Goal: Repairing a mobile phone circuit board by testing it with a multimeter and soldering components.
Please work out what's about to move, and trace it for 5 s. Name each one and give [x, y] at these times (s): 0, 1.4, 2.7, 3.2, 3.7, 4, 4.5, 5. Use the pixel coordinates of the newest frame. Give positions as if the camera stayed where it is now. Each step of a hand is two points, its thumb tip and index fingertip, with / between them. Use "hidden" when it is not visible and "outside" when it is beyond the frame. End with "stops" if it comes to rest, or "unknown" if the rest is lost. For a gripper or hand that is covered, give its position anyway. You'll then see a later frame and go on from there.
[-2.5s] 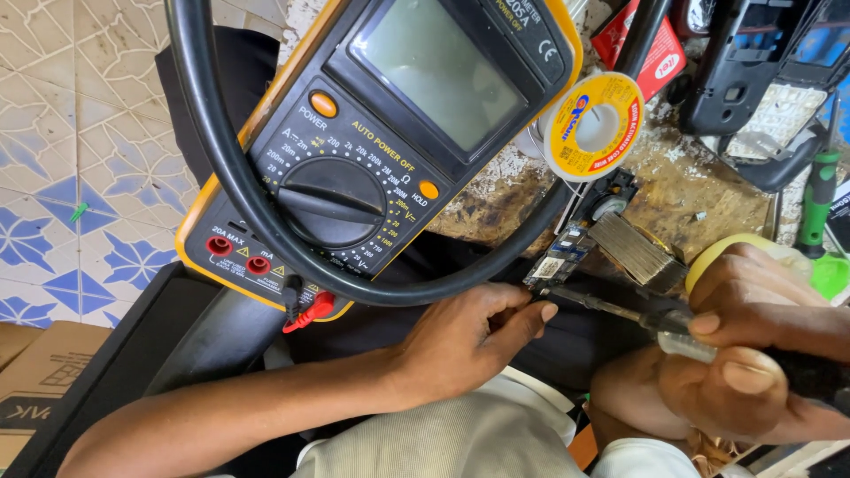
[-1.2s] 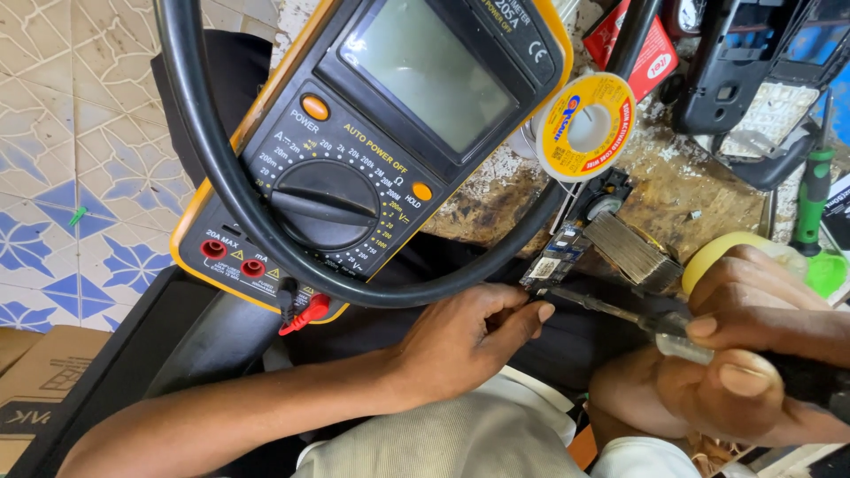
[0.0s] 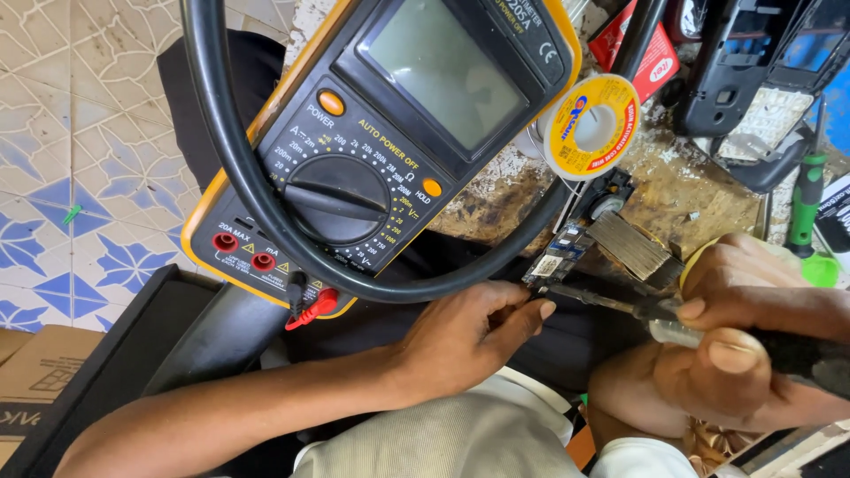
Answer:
right hand: [741, 325]/[699, 316] [732, 331]/[700, 322] [698, 338]/[675, 317] [714, 338]/[683, 320] [703, 326]/[678, 315] [709, 334]/[680, 324] [716, 330]/[689, 317] [721, 341]/[688, 326]

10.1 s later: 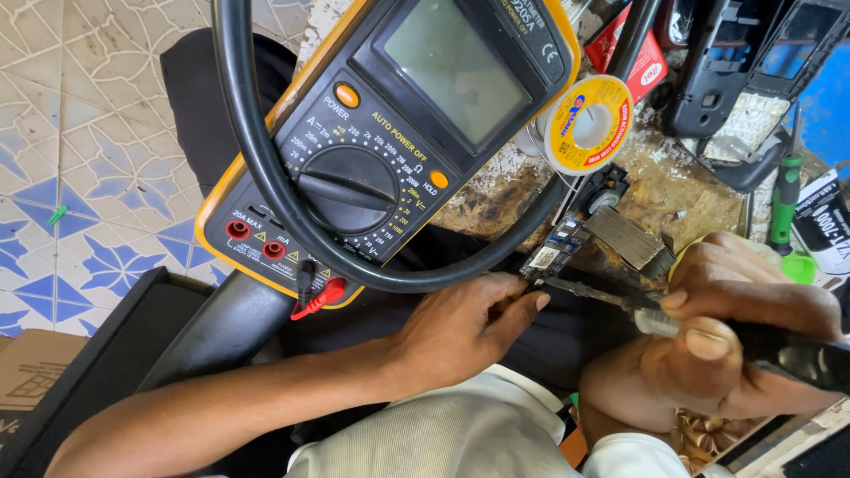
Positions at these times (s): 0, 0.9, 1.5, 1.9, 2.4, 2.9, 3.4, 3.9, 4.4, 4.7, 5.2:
soldering iron with black handle: [667, 312] [669, 306] [668, 307] [669, 306] [685, 308] [719, 359] [708, 356] [709, 347] [741, 361] [763, 339] [712, 359]
phone circuit board: [564, 235] [564, 235] [564, 235] [565, 233] [566, 231] [564, 235] [562, 239] [563, 239] [563, 229] [587, 223] [589, 239]
left hand: [542, 300]/[495, 326] [541, 301]/[494, 324] [541, 301]/[496, 324] [541, 301]/[496, 324] [543, 297]/[497, 322] [543, 296]/[502, 323] [547, 297]/[505, 324] [547, 296]/[508, 323] [534, 293]/[521, 317] [544, 289]/[531, 313] [547, 298]/[531, 322]
right hand: [703, 317]/[687, 299] [712, 303]/[684, 292] [709, 306]/[678, 300] [705, 303]/[682, 295] [740, 309]/[708, 307] [826, 415]/[761, 373] [813, 405]/[750, 376] [805, 389]/[748, 359] [816, 435]/[776, 369] [812, 399]/[807, 348] [713, 371]/[720, 339]

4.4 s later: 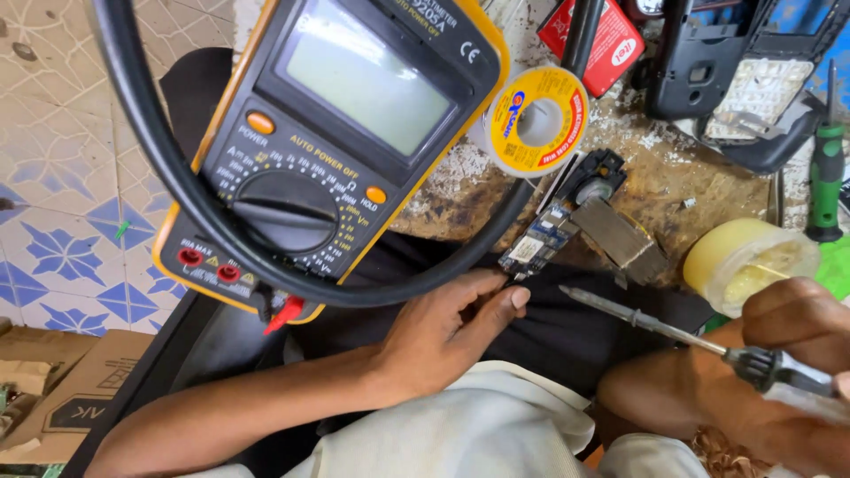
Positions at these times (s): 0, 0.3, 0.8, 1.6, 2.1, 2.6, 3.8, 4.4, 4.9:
soldering iron with black handle: [768, 369] [780, 348] [713, 373] outside outside hidden [724, 402] [709, 359] [692, 343]
phone circuit board: [551, 226] [564, 221] [565, 239] [556, 252] [569, 274] [578, 280] [551, 244] stops
left hand: [519, 297]/[511, 322] [520, 295]/[515, 319] [525, 304]/[516, 328] [522, 308]/[513, 327] [533, 322]/[518, 335] [538, 329]/[523, 340] [524, 313]/[528, 334] [523, 310]/[502, 334] [518, 309]/[484, 335]
right hand: outside/[813, 378] [838, 424]/[843, 357] [710, 387]/[726, 347] [849, 477]/[776, 421] unknown

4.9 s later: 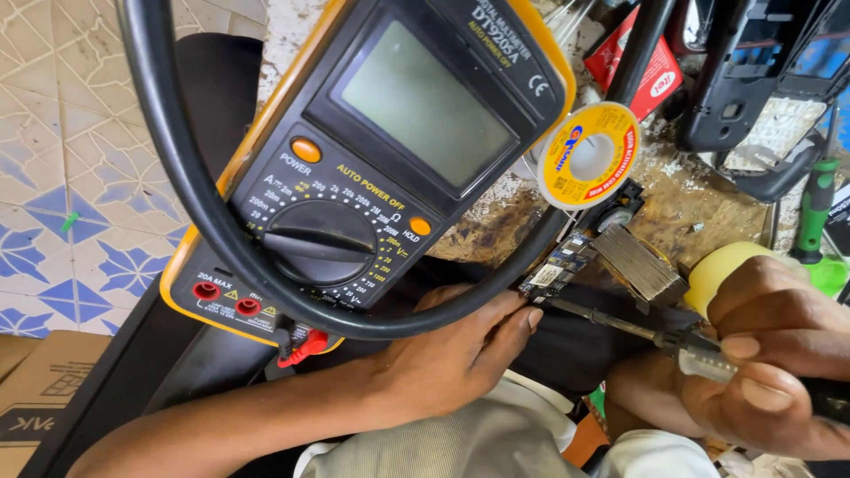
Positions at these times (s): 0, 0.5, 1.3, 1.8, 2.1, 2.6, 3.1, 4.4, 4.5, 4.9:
soldering iron with black handle: [704, 353] [685, 338] [672, 346] [679, 354] [679, 349] [674, 352] [673, 352] [680, 357] [682, 358] [679, 364]
left hand: [534, 317]/[497, 341] [527, 315]/[489, 333] [526, 310]/[491, 329] [525, 310]/[491, 328] [525, 309]/[495, 327] [524, 308]/[501, 326] [523, 308]/[502, 325] [521, 307]/[506, 320] [522, 307]/[503, 321] [522, 304]/[496, 325]
right hand: [773, 371]/[751, 375] [737, 342]/[719, 335] [711, 349]/[706, 346] [726, 367]/[719, 363] [724, 358]/[710, 361] [722, 364]/[722, 362] [715, 366]/[724, 360] [733, 392]/[714, 372] [742, 386]/[722, 374] [750, 426]/[704, 371]

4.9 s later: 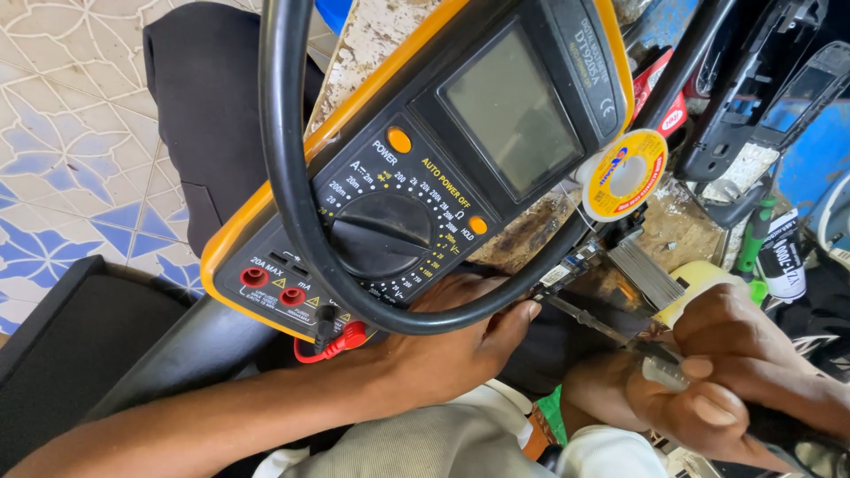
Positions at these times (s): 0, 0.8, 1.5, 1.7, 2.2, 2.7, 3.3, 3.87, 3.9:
soldering iron with black handle: [675, 366] [704, 390] [706, 368] [706, 366] [702, 358] [699, 354] [696, 365] [689, 370] [689, 371]
phone circuit board: [576, 258] [594, 254] stops
left hand: [531, 309]/[502, 329] [552, 309]/[523, 333] [562, 304]/[530, 331] [560, 304]/[524, 331] [560, 302]/[516, 328] stops
right hand: [742, 419]/[692, 373] [775, 433]/[723, 402] [786, 391]/[723, 383] [787, 387]/[722, 379] [776, 387]/[728, 373] [760, 384]/[711, 364] [736, 409]/[700, 366] [745, 407]/[696, 377] [746, 412]/[697, 378]

